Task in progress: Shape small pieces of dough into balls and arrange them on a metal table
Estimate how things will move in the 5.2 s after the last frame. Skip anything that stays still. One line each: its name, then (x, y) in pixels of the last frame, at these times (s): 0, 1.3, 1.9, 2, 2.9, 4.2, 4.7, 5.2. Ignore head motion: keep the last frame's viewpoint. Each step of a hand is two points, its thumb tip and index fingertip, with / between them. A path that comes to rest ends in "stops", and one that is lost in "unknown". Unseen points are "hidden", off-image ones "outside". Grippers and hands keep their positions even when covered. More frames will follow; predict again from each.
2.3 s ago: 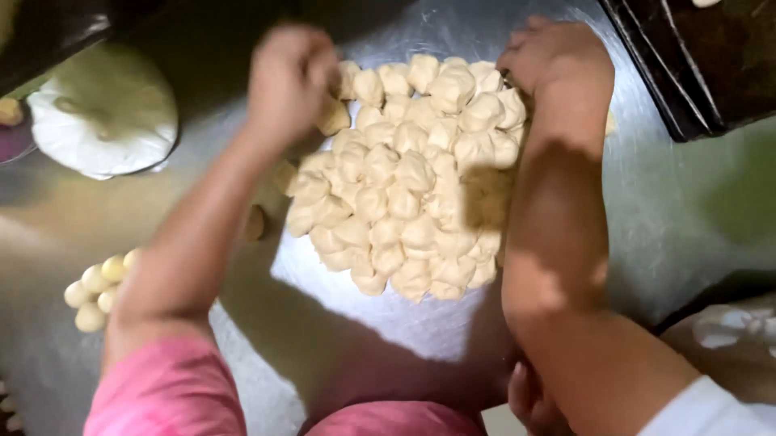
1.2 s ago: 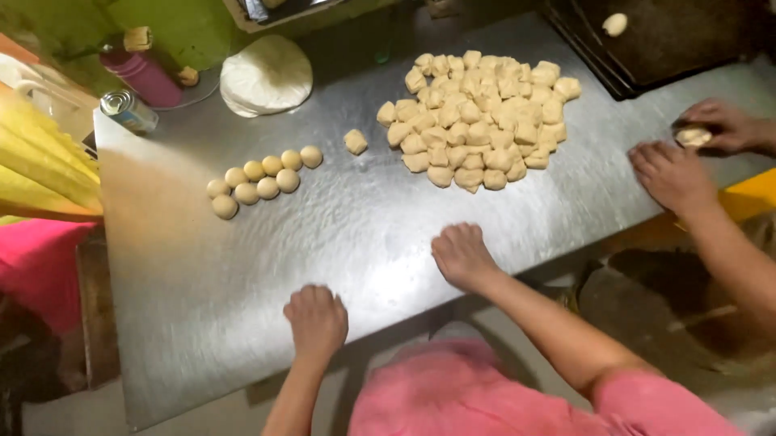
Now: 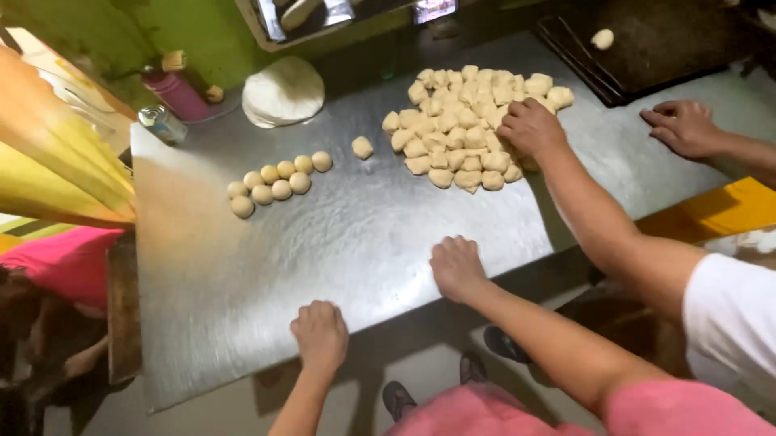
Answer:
left hand: (331, 299)/(327, 305) (325, 275)/(321, 291) (326, 245)/(325, 255) (345, 238)/(342, 246) (379, 158)/(359, 123) (314, 278)/(304, 281) (317, 277)/(312, 285) (318, 297)/(312, 302)
right hand: (428, 248)/(438, 249) (417, 221)/(434, 235) (387, 210)/(403, 213) (372, 215)/(388, 218) (441, 115)/(450, 97) (418, 212)/(428, 214) (425, 223)/(434, 227) (444, 246)/(449, 250)

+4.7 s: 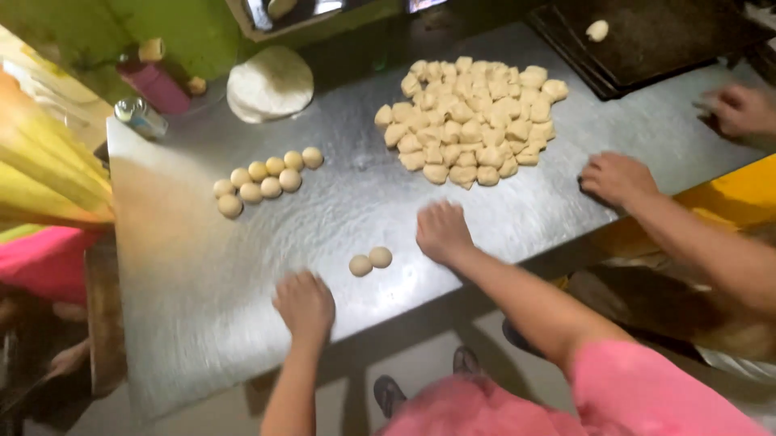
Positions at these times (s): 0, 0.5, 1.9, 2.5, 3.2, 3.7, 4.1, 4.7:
left hand: (313, 289)/(308, 297) (314, 310)/(308, 315) (269, 305)/(266, 321) (263, 274)/(263, 287) (275, 301)/(270, 313) (289, 303)/(287, 311) (298, 271)/(291, 274) (356, 288)/(349, 260)
right hand: (422, 231)/(430, 235) (441, 254)/(446, 257) (465, 217)/(480, 230) (441, 197)/(459, 210) (447, 216)/(466, 223) (440, 211)/(457, 216) (414, 212)/(430, 216) (396, 283)/(387, 257)

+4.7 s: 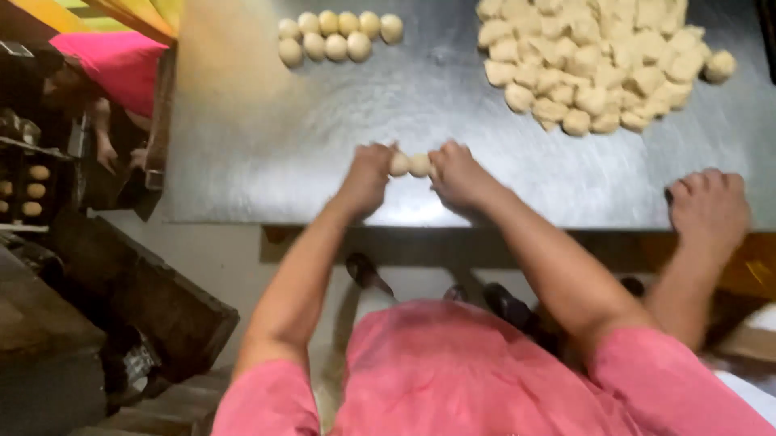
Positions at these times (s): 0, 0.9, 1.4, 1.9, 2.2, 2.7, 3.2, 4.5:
small dough ball: (399, 163) (340, 106) (308, 75) stops
small dough ball: (420, 165) (322, 69) (328, 73) stops
small dough ball: (435, 167) (346, 79) stops
small dough ball: hidden hidden (508, 40) (339, 178) hidden hidden hidden hidden
small dough ball: hidden (479, 26) (651, 8) hidden hidden hidden hidden hidden
left hand: (390, 183)/(394, 152) (337, 83)/(316, 46) (509, 42)/(509, 26) (352, 173)/(333, 182) (352, 147)/(334, 153) (338, 160)/(325, 164) (337, 173)/(321, 177) (331, 169)/(323, 175)
right hand: (431, 194)/(433, 164) (468, 30)/(486, 10) outside (477, 167)/(468, 157) (438, 139)/(453, 128) (459, 150)/(465, 159) (445, 187)/(461, 184) (453, 161)/(453, 171)

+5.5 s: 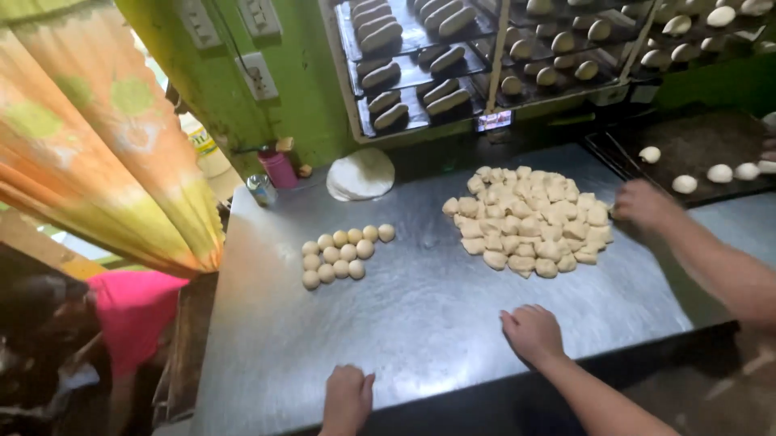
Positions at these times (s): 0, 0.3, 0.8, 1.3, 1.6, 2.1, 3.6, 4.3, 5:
small dough ball: hidden hidden hidden hidden hidden (381, 330) (366, 268) stops
small dough ball: hidden hidden hidden hidden hidden (476, 297) (377, 252) stops
left hand: (371, 370)/(359, 381) (371, 335)/(362, 350) (358, 341)/(352, 351) (367, 339)/(363, 348) (372, 334)/(369, 342) (380, 328)/(382, 313) (404, 326)/(401, 326) (371, 360)/(362, 366) (379, 329)/(364, 336)
right hand: (496, 310)/(512, 323) (480, 292)/(492, 302) (501, 296)/(515, 308) (492, 290)/(505, 298) (482, 289)/(496, 294) (471, 302)/(470, 282) (549, 337)/(539, 333) (503, 329)/(515, 330) (503, 304)/(514, 307)

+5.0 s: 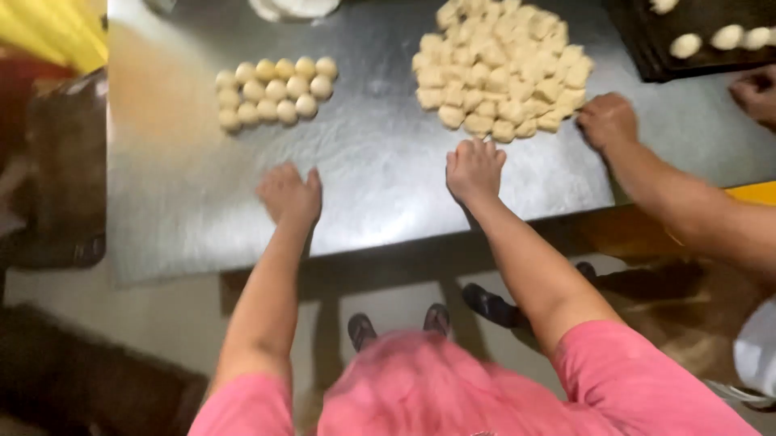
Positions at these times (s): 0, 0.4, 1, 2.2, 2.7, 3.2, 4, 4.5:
small dough ball: hidden hidden hidden hidden hidden hidden (320, 66) (324, 42)
left hand: (319, 177)/(302, 183) (321, 187)/(310, 191) (308, 190)/(301, 197) (304, 196)/(295, 206) (306, 180)/(304, 194) (356, 179)/(353, 182) (325, 77)/(318, 48) (406, 59)/(397, 26)
right hand: (457, 161)/(467, 165) (455, 157)/(465, 162) (454, 157)/(466, 164) (440, 167)/(459, 174) (437, 153)/(453, 165) (409, 172)/(418, 159) (331, 130)/(343, 92) (449, 67)/(459, 54)

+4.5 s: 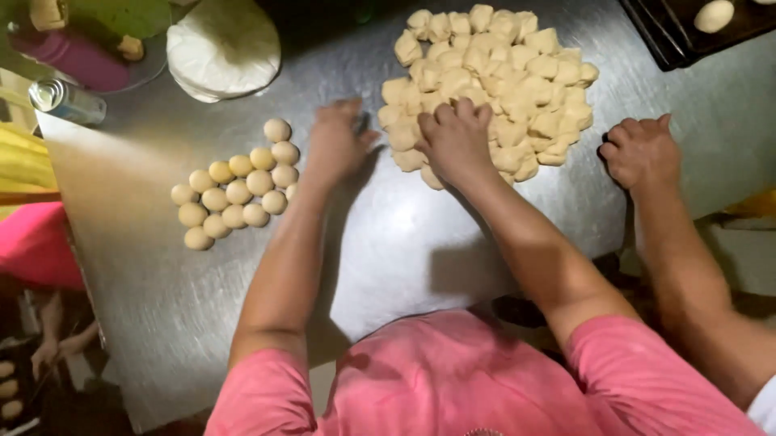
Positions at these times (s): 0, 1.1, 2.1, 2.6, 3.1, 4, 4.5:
small dough ball: hidden (301, 292) (296, 320) (296, 336) (291, 318) (279, 318) (274, 302)
small dough ball: (455, 124) (451, 240) (455, 248) (447, 252) (446, 242) (448, 229) (449, 216)
left hand: (370, 131)/(351, 96) (329, 283)/(315, 288) (310, 310)/(301, 311) (306, 320)/(298, 323) (302, 305)/(297, 312) (291, 291)/(289, 309) (284, 282)/(283, 298)
right hand: (420, 137)/(429, 118) (422, 248)/(434, 243) (433, 251)/(442, 249) (429, 248)/(433, 246) (418, 242)/(431, 244) (414, 218)/(434, 230) (413, 213)/(436, 219)

